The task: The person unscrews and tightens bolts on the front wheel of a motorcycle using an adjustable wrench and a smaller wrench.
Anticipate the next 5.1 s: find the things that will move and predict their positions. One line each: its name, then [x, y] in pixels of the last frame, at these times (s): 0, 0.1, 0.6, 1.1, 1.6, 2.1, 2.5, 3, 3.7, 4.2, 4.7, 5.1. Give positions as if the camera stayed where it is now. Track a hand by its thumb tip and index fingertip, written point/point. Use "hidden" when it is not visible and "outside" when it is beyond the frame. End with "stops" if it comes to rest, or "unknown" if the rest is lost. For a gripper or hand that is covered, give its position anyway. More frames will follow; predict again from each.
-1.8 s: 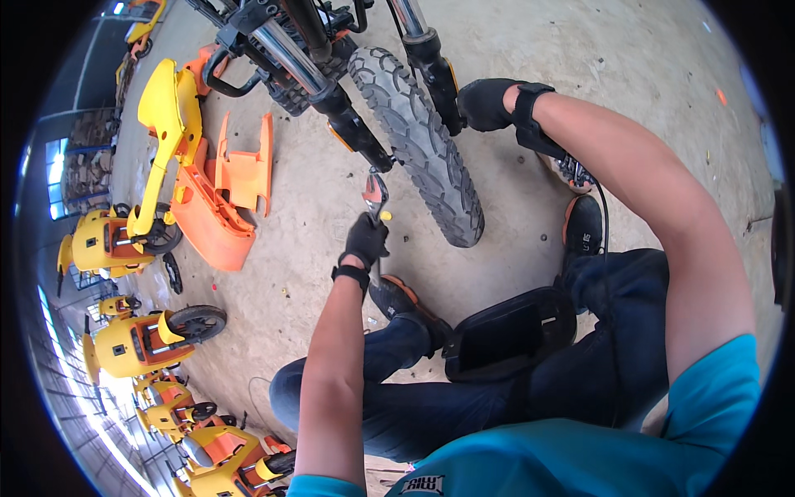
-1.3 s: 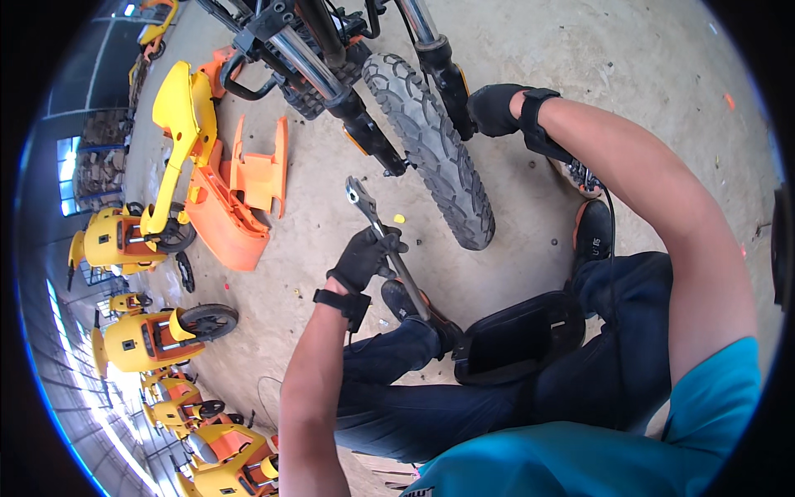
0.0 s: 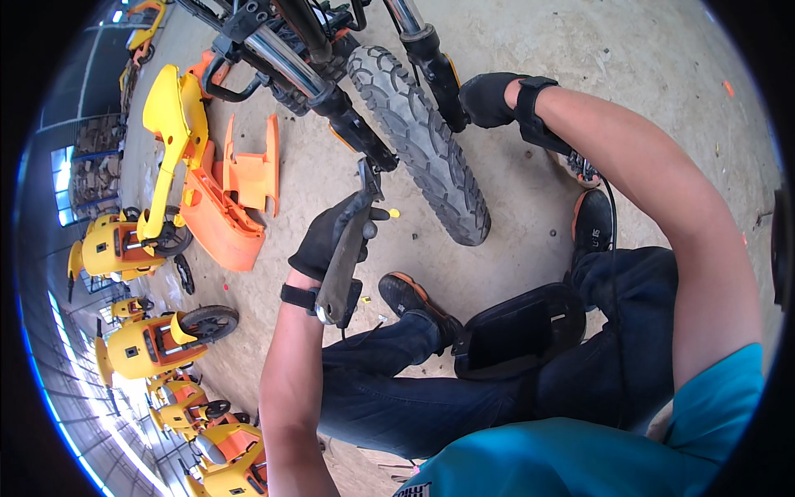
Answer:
large adjustable wrench: [353, 231] [353, 229] [350, 214] [335, 214] [350, 228] [353, 226] [328, 201] [331, 208] [355, 217] [388, 240] stops
left hand: [361, 199]/[381, 205] [362, 197]/[381, 205] [358, 176]/[381, 188] [341, 184]/[374, 201] [351, 196]/[382, 207] [364, 192]/[384, 203] [320, 173]/[348, 169] [329, 183]/[356, 182] [359, 181]/[382, 183] [397, 222]/[400, 218] [396, 229]/[399, 219] [396, 235]/[396, 217]

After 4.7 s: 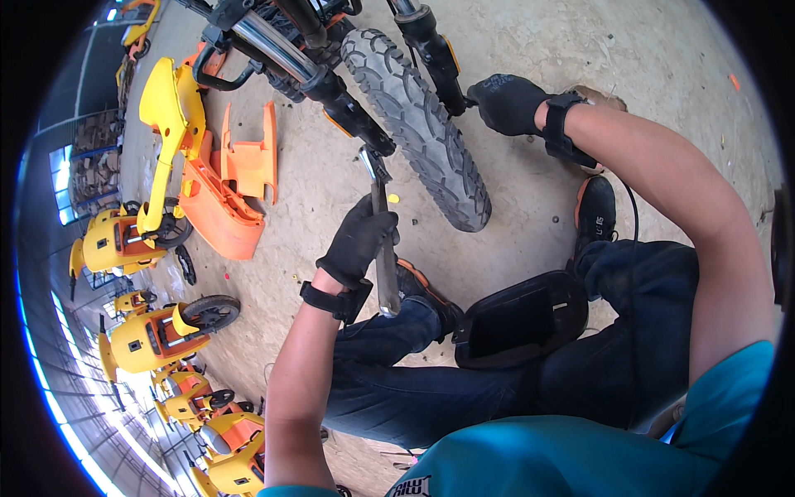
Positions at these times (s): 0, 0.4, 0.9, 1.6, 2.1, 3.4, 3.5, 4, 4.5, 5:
large adjustable wrench: [383, 226] [381, 227] [388, 228] [393, 225] [402, 225] [404, 197] [395, 199] [406, 198] [421, 203] [381, 214]
left hand: [393, 215]/[396, 205] [393, 221]/[394, 202] [400, 219]/[398, 205] [403, 211]/[400, 206] [415, 224]/[395, 201] [416, 200]/[411, 196] [407, 202]/[406, 198] [421, 200]/[419, 198] [440, 203]/[438, 200] [396, 214]/[399, 211]

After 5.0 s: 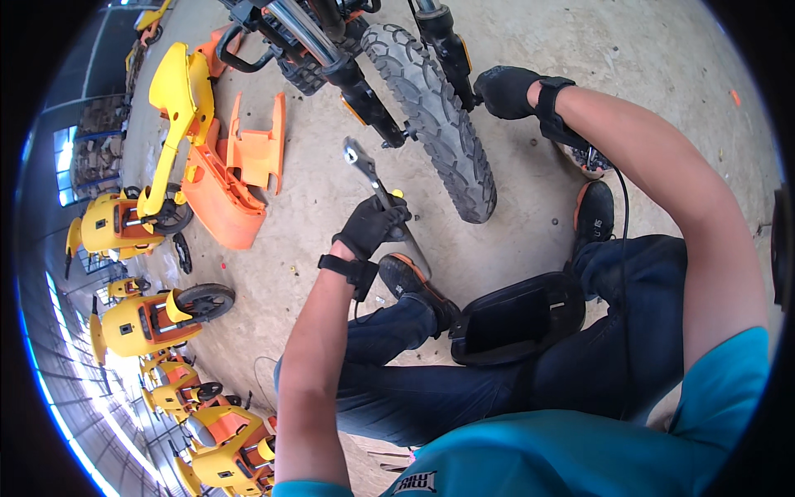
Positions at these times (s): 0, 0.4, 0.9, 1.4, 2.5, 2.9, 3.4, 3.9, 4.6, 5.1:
large adjustable wrench: [386, 205] [390, 232] [372, 223] [370, 219] [388, 215] [401, 218] [406, 219] [415, 193] [416, 198] [407, 201]
left hand: [401, 206]/[404, 203] [394, 213]/[408, 226] [378, 210]/[391, 214] [376, 204]/[391, 207] [391, 185]/[406, 200] [407, 193]/[414, 209] [418, 199]/[418, 212] [431, 199]/[416, 195] [432, 202]/[432, 197] [423, 208]/[423, 201]

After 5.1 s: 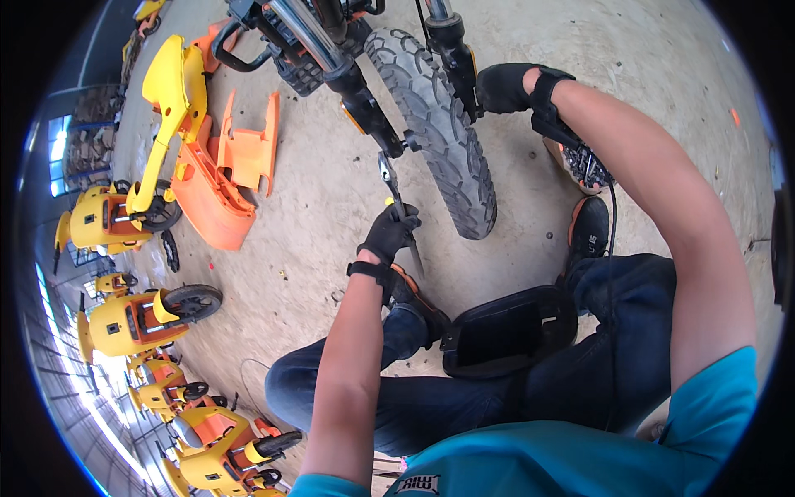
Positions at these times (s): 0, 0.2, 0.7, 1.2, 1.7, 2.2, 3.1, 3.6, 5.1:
large adjustable wrench: [401, 212] [409, 209] [411, 208] [386, 219] [368, 251] [365, 241] [365, 237] [366, 235] [357, 215]
left hand: [417, 220]/[418, 213] [423, 211]/[421, 206] [432, 207]/[429, 206] [386, 204]/[394, 210] [372, 228]/[391, 233] [368, 217]/[387, 219] [370, 212]/[389, 216] [370, 207]/[389, 214] [371, 187]/[389, 196]
right hand: [495, 106]/[502, 108] [489, 107]/[494, 108] [489, 108]/[496, 109] [490, 113]/[493, 112] [496, 132]/[500, 133] [500, 138]/[503, 135] [491, 142]/[491, 133] stops

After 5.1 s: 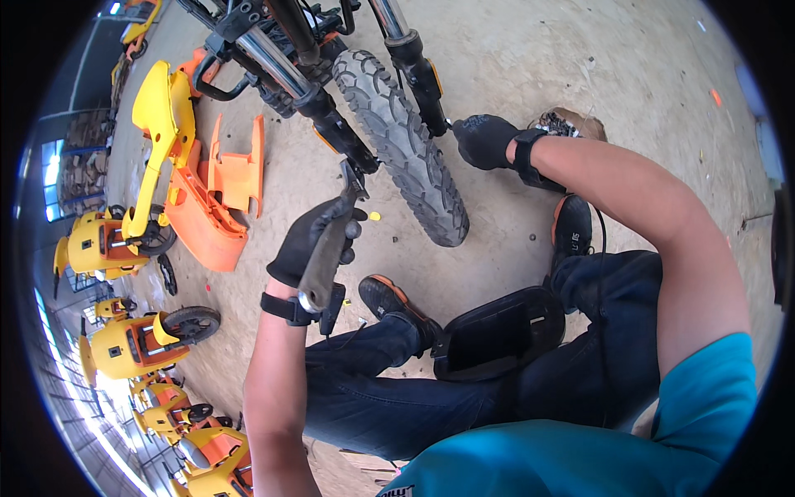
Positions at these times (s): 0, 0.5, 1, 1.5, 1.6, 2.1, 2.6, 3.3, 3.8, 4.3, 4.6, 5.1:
large adjustable wrench: [334, 230] [354, 236] [366, 243] [374, 244] [372, 245] [393, 230] [385, 214] [377, 236] [373, 245] [338, 262] [333, 244] [329, 240]
left hand: [345, 202]/[364, 210] [359, 213]/[374, 223] [373, 217]/[381, 230] [380, 220]/[384, 233] [381, 219]/[385, 234] [406, 233]/[395, 233] [397, 215]/[390, 212] [392, 238]/[392, 240] [380, 246]/[392, 245] [345, 257]/[360, 258] [341, 240]/[352, 245] [335, 233]/[346, 242]

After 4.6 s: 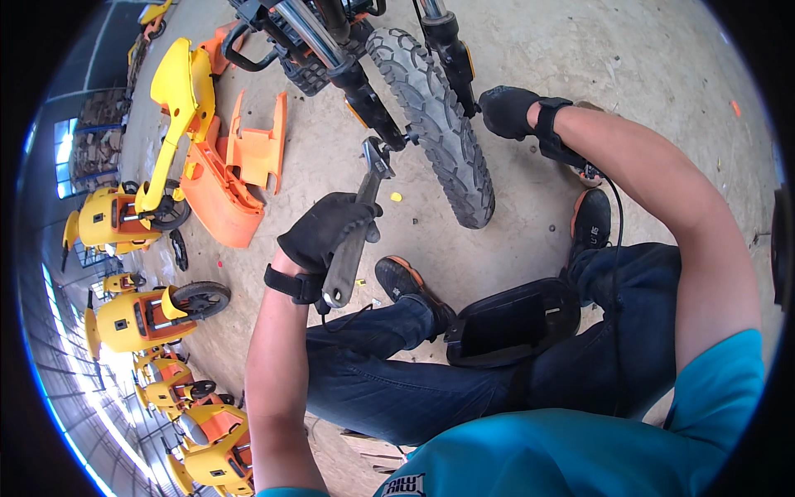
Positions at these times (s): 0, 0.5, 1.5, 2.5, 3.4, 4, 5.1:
large adjustable wrench: [359, 216] [355, 212] [393, 217] [409, 192] [411, 199] [417, 202] [412, 214]
left hand: [367, 212]/[378, 218] [362, 205]/[372, 214] [408, 210]/[406, 219] [425, 204]/[413, 197] [430, 210]/[428, 206] [434, 209]/[434, 201] [422, 214]/[428, 219]
right hand: [502, 124]/[502, 121] [502, 123]/[502, 120] [501, 123]/[502, 120] [509, 130]/[505, 122] [508, 123]/[504, 121] [507, 128]/[505, 124] [496, 97]/[505, 108]

